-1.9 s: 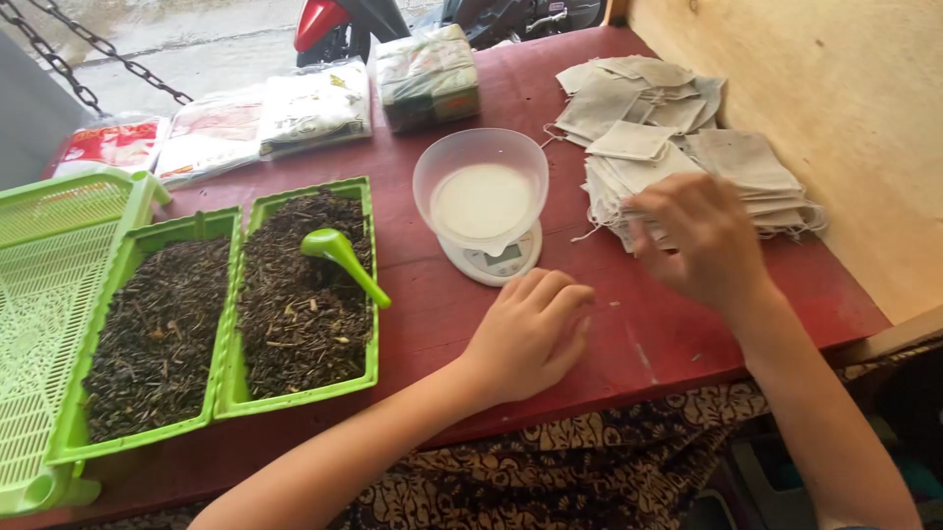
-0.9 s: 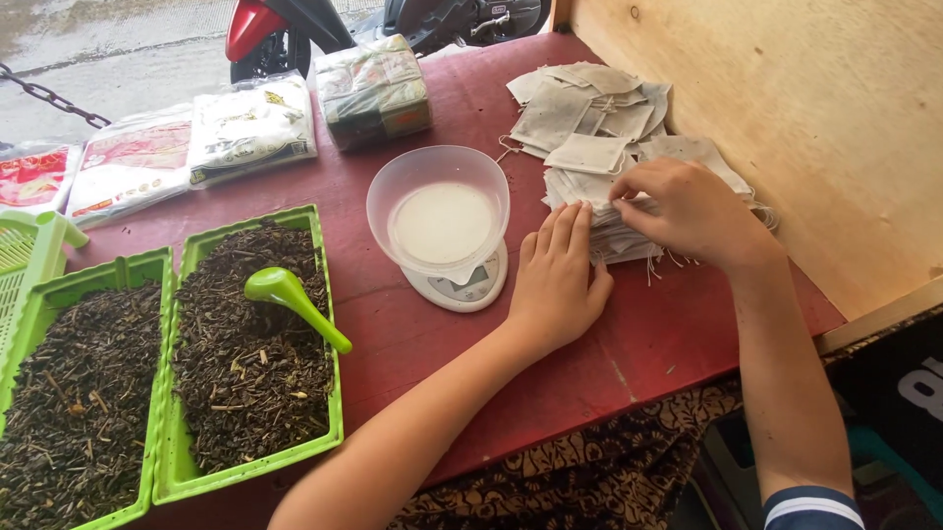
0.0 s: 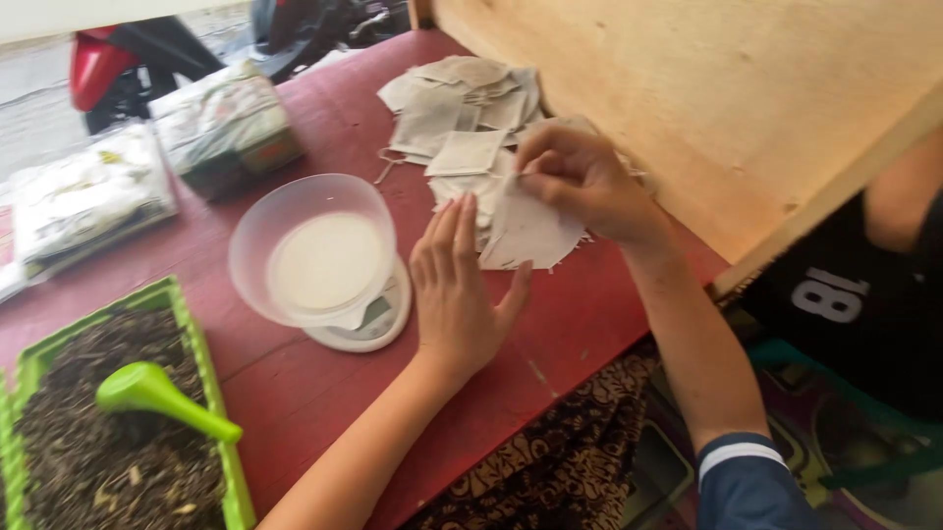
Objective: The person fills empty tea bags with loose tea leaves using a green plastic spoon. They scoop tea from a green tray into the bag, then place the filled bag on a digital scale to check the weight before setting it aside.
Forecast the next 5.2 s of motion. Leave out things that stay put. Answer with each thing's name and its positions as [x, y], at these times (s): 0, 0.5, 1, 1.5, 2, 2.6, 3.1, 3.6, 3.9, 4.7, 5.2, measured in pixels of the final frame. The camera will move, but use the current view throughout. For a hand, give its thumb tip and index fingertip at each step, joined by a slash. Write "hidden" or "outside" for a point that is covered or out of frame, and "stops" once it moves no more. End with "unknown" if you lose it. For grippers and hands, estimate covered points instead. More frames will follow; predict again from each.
white drawstring tea bag: [528, 228] [546, 281] [553, 296] [551, 300] [526, 296] [502, 261] [411, 328] [148, 480] outside outside outside
left hand: [531, 262]/[470, 201] [503, 262]/[496, 258] [538, 275]/[537, 256] [525, 271]/[520, 273] [518, 255]/[513, 258] [497, 257]/[491, 236] [398, 333]/[428, 329] [94, 484]/[148, 445] outside outside outside
right hand: [522, 186]/[515, 165] [526, 248]/[513, 232] [561, 287]/[555, 282] [558, 279]/[559, 236] [525, 277]/[521, 245] [531, 271]/[534, 267] [426, 336]/[422, 313] [180, 424]/[72, 473] outside outside [60, 387]/outside

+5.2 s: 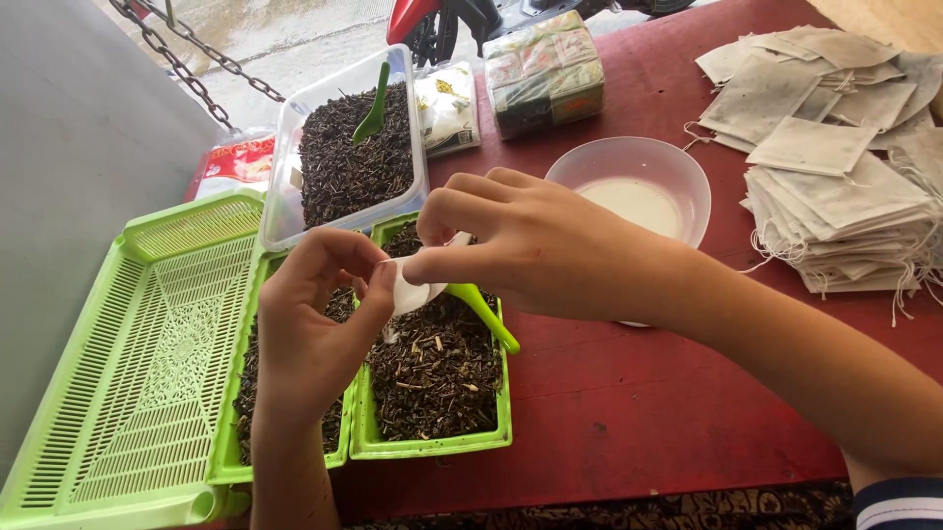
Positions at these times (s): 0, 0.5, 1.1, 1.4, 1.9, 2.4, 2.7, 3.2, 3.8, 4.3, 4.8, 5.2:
white drawstring tea bag: [413, 284] [391, 269] [389, 249] [386, 254] [393, 251] [408, 252] [400, 252] [392, 258] [391, 274] [390, 285] [407, 276] [431, 281]
left hand: [395, 268]/[384, 266] [355, 267]/[367, 263] [404, 266]/[392, 269] [376, 256]/[374, 266] [370, 261]/[381, 257] [342, 256]/[354, 223] [368, 252]/[365, 267] [395, 264]/[372, 286] [366, 259]/[372, 250] [368, 256]/[362, 257] [372, 256]/[372, 250] [404, 269]/[410, 266]
right hand: [459, 264]/[417, 277] [421, 277]/[423, 266] [427, 249]/[426, 239] [440, 229]/[440, 220] [432, 249]/[437, 255] [442, 232]/[452, 230] [434, 234]/[422, 186] [414, 271]/[408, 254] [437, 287]/[426, 274] [427, 281]/[435, 279] [428, 296]/[416, 254] [421, 277]/[432, 265]

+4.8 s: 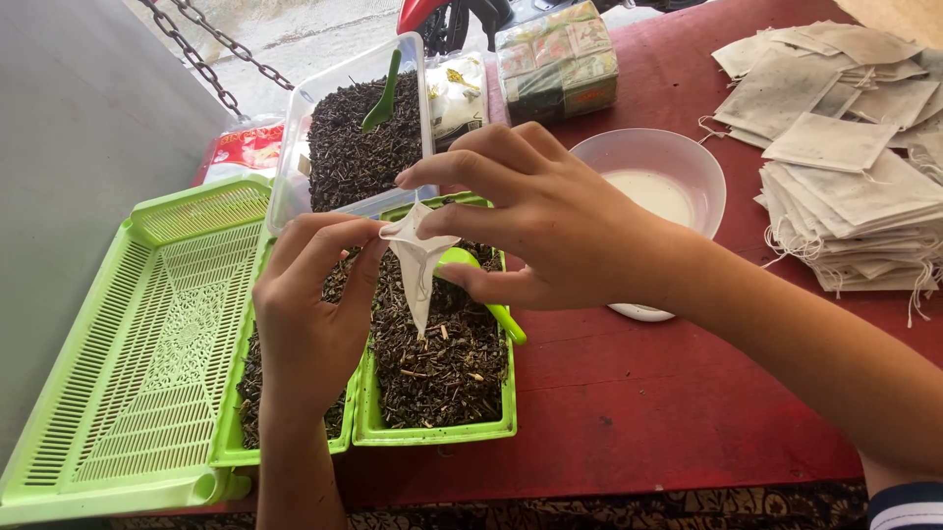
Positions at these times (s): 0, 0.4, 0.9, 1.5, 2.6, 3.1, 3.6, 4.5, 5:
white drawstring tea bag: [417, 259] [441, 264] [427, 263] [421, 278] [407, 263] [414, 252] [410, 246] [332, 218] [358, 219]
light green plastic spoon: [483, 294] [483, 294] [483, 294] [483, 294] [483, 294] [483, 294] [483, 294] [482, 286] [482, 274]
left hand: [382, 238]/[382, 232] [414, 252]/[420, 248] [404, 251]/[400, 252] [370, 251]/[363, 247] [345, 243]/[331, 232] [359, 253]/[357, 236] [364, 250]/[357, 243] [295, 216]/[289, 221] [324, 216]/[320, 221]
right hand: [438, 279]/[427, 237] [432, 260]/[442, 248] [442, 284]/[429, 242] [450, 284]/[455, 254] [450, 234]/[459, 230] [453, 230]/[457, 223] [451, 226]/[463, 221] [550, 328]/[503, 313] [528, 312]/[508, 315]

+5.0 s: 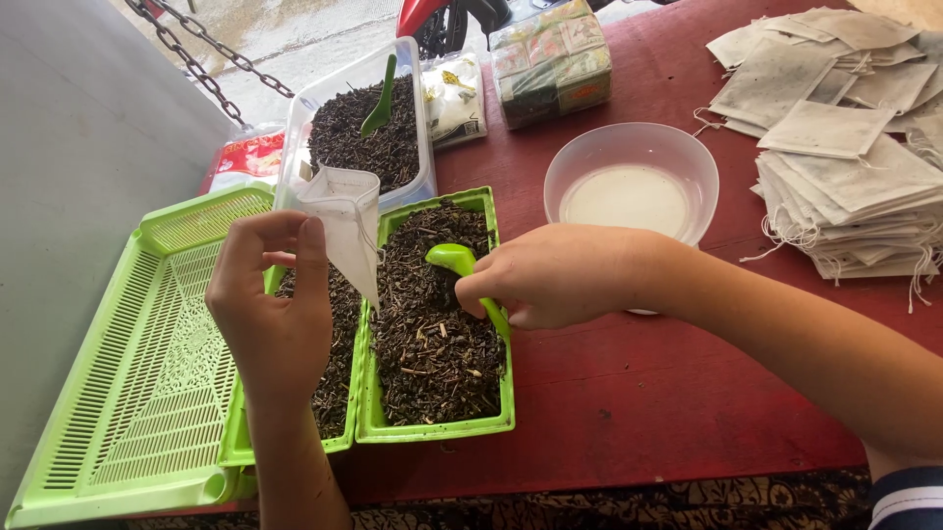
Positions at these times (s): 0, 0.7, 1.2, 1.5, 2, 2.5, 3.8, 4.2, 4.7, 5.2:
white drawstring tea bag: [346, 225] [258, 254] [265, 257] [287, 251] [309, 258] [309, 265] [312, 266] stops
light green plastic spoon: [473, 275] [435, 254] [434, 334] [432, 321] [424, 302] [415, 300] [417, 327] [420, 244] [428, 269] [436, 259]
left hand: [312, 223]/[309, 228] [208, 252]/[203, 264] [229, 247]/[224, 251] [260, 243]/[253, 250] [283, 251]/[280, 257] [283, 250]/[278, 255] [289, 255]/[283, 257] stops
right hand: [519, 312]/[499, 315] [465, 269]/[434, 249] [469, 338]/[439, 335] [464, 322]/[454, 322] [439, 304]/[442, 293] [442, 294]/[431, 288] [449, 324]/[428, 321] [454, 248]/[438, 234] [453, 260]/[444, 254] [452, 245]/[456, 252]

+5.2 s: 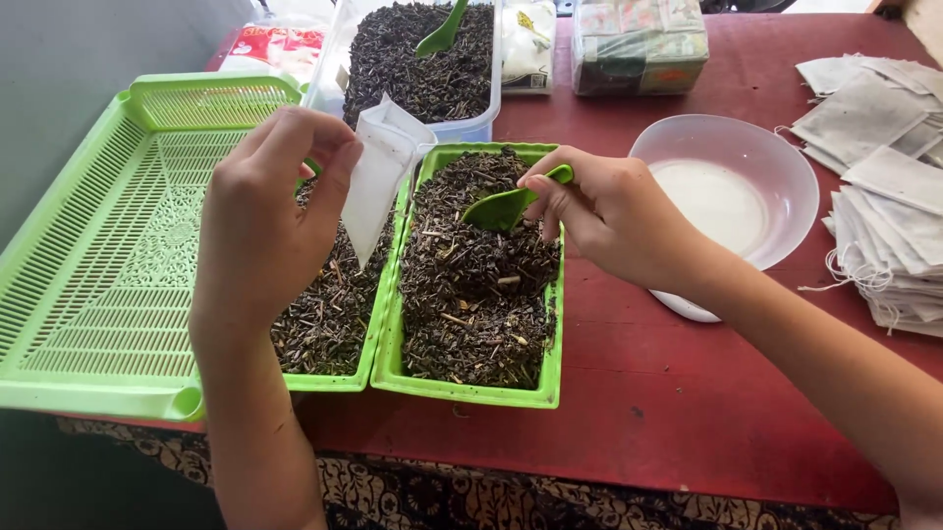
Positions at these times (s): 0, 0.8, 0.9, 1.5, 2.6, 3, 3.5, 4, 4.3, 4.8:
white drawstring tea bag: [379, 174] [378, 172] [377, 173] [381, 172] [380, 174] [381, 174] [381, 178] [372, 183] [377, 203] [377, 205]
light green plastic spoon: [519, 199] [521, 203] [518, 197] [504, 272] [523, 177] [522, 167] [518, 188] stops
left hand: [354, 152]/[348, 154] [352, 151]/[345, 154] [351, 152]/[345, 154] [355, 151]/[348, 153] [357, 153]/[350, 157] [359, 152]/[350, 154] [361, 157]/[354, 154] [359, 167]/[351, 169] [366, 186]/[359, 189] [365, 191]/[357, 190]
right hand: [532, 189]/[531, 199] [536, 180]/[527, 199] [541, 172]/[526, 189] [524, 288]/[506, 265] [545, 200]/[533, 175] [537, 188]/[527, 164] [530, 185]/[527, 191] [529, 167]/[526, 192] [534, 162]/[523, 189] [545, 153]/[535, 178]

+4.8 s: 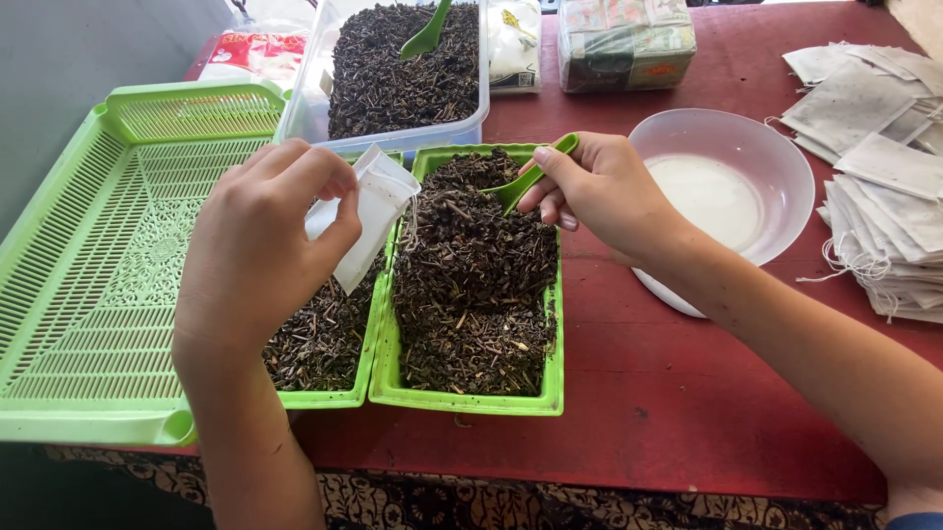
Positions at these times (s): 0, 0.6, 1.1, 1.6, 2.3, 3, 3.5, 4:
white drawstring tea bag: [367, 212] [370, 216] [386, 238] [388, 251] [396, 242] [381, 236] [392, 233] [387, 222]
light green plastic spoon: [516, 187] [511, 182] [506, 178] [504, 183] [493, 193] [451, 182] [445, 137] [445, 122]
left hand: [353, 199]/[346, 198] [361, 205]/[350, 210] [381, 223]/[380, 228] [392, 229]/[386, 235] [399, 233]/[400, 224] [394, 225]/[391, 216] [388, 214]/[375, 198] [381, 201]/[372, 190]
right hand: [537, 152]/[527, 177] [543, 139]/[535, 163] [540, 132]/[527, 158] [523, 144]/[509, 175] [507, 158]/[484, 184] [449, 144]/[440, 174] [412, 72]/[429, 126] [414, 61]/[431, 109]

